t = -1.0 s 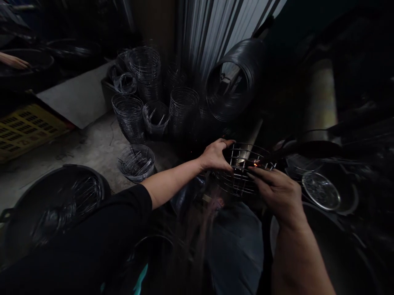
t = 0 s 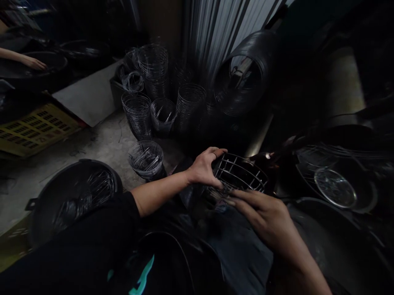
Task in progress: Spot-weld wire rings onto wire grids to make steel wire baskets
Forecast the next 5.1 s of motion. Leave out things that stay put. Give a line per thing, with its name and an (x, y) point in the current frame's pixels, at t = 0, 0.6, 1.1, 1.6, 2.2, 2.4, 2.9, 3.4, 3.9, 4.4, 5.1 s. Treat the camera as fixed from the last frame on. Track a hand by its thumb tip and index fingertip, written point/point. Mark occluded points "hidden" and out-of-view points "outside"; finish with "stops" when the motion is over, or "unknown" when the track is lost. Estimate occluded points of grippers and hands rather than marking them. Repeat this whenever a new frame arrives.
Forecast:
round wire grid basket: (239, 180) (255, 176) (259, 169) (258, 157) (245, 176) (237, 182) (244, 187) (239, 192) (244, 185) (258, 168) (256, 161)
left hand: (225, 188)/(228, 151) (243, 184)/(245, 149) (249, 174)/(249, 141) (253, 160)/(250, 131) (226, 184)/(232, 150) (222, 190)/(233, 156) (231, 197)/(242, 162) (228, 198)/(237, 163) (233, 195)/(242, 160) (241, 176)/(250, 144) (247, 163)/(253, 135)
right hand: (236, 196)/(228, 193) (257, 188)/(248, 181) (260, 174)/(254, 170) (279, 174)/(283, 163) (238, 194)/(230, 189) (236, 197)/(229, 196) (253, 213)/(241, 205) (243, 219)/(240, 198) (248, 201)/(239, 191) (262, 178)/(254, 173) (267, 174)/(277, 158)

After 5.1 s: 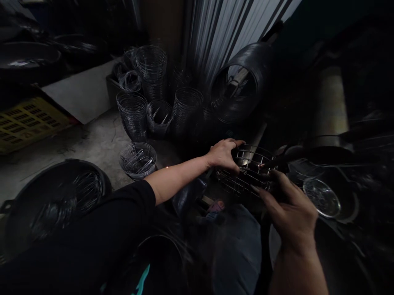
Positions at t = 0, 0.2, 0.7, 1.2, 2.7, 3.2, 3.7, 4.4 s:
round wire grid basket: (249, 170) (250, 165) (234, 191) (245, 190) (249, 166) (246, 165) (229, 198) (245, 190)
left hand: (239, 173)/(247, 144) (238, 170)/(244, 137) (223, 203)/(230, 162) (237, 201)/(242, 161) (246, 171)/(250, 136) (224, 174)/(220, 148) (217, 213)/(229, 172) (233, 198)/(241, 161)
right hand: (258, 185)/(268, 170) (249, 202)/(252, 189) (230, 205)/(221, 204) (244, 203)/(236, 194) unknown

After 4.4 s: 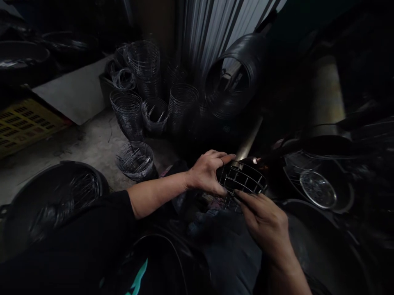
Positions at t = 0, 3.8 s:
round wire grid basket: (241, 185) (203, 216)
left hand: (228, 193)/(236, 156) (120, 177)/(123, 175)

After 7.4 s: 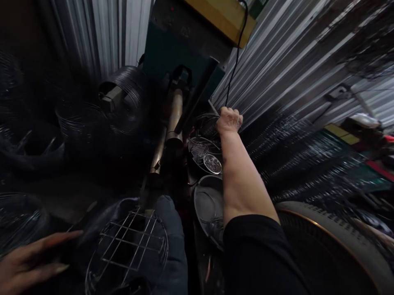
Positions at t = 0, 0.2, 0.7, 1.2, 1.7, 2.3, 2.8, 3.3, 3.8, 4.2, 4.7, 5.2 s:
round wire grid basket: (128, 250) (128, 250) (134, 243) (140, 251) (140, 244) (146, 240) (144, 242) (142, 243) (142, 245) (141, 246) (141, 247) (131, 259)
plain wire ring: (206, 131) (210, 134) (201, 203) (172, 226) (139, 250) (141, 248) (141, 249) (138, 251) (138, 254) (136, 255) (137, 257) (125, 272)
right hand: (223, 115)/(220, 115) (229, 122)/(227, 118) (236, 200)/(231, 192) unknown

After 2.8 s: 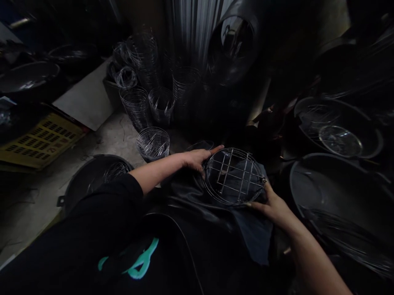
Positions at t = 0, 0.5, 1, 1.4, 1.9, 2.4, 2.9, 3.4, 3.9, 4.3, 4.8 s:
round wire grid basket: (235, 176) (235, 175) (236, 176) (234, 176) (236, 176) (233, 177) (236, 176) (237, 177) (234, 176) (234, 178) (225, 179)
plain wire ring: (234, 178) (234, 177) (235, 178) (233, 178) (235, 179) (232, 179) (236, 178) (237, 179) (234, 178) (234, 181) (226, 181)
wire ring with two crossbars: hidden hidden hidden hidden hidden (228, 129) (238, 170) (241, 172) (237, 173) (237, 174) (229, 177)
left hand: (203, 176)/(222, 145) (219, 149)/(228, 138) (219, 153)/(230, 135) (220, 155)/(231, 138) (206, 174)/(227, 143) (199, 113)/(198, 95) (221, 141)/(220, 123) (226, 151)/(229, 131) (223, 154)/(227, 138) (222, 157)/(224, 140) (222, 167)/(222, 146)
right hand: (246, 201)/(259, 175) (267, 191)/(268, 179) (265, 189)/(266, 175) (257, 193)/(261, 176) (250, 200)/(264, 179) (256, 168)/(261, 153) (264, 171)/(263, 162) (269, 168)/(268, 163) (255, 171)/(262, 161) (255, 176)/(262, 164) (244, 194)/(256, 178)

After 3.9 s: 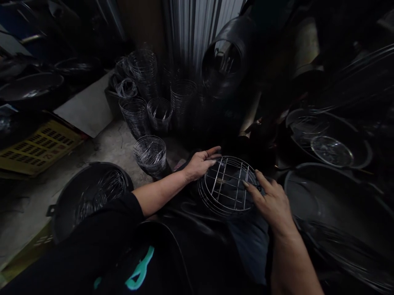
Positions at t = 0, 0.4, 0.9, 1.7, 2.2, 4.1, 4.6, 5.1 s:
round wire grid basket: (228, 186) (229, 188) (220, 190) (234, 191) hidden hidden (229, 164) hidden
plain wire ring: (228, 188) (228, 191) (220, 192) (234, 192) hidden hidden (229, 164) hidden
wire ring with two crossbars: (230, 183) (231, 184) (222, 187) (238, 186) hidden hidden (233, 153) hidden
small metal clips: hidden hidden hidden hidden (317, 285) outside (293, 210) (295, 203)
left hand: (217, 164)/(220, 148) (215, 167)/(217, 150) (215, 177)/(215, 155) (230, 182)/(226, 159) unknown
right hand: (247, 181)/(255, 171) (248, 186)/(256, 174) (236, 205)/(248, 188) (299, 282)/(304, 283) (298, 274)/(303, 276) (305, 291)/(310, 286) (292, 208)/(286, 200) (285, 200)/(276, 189)

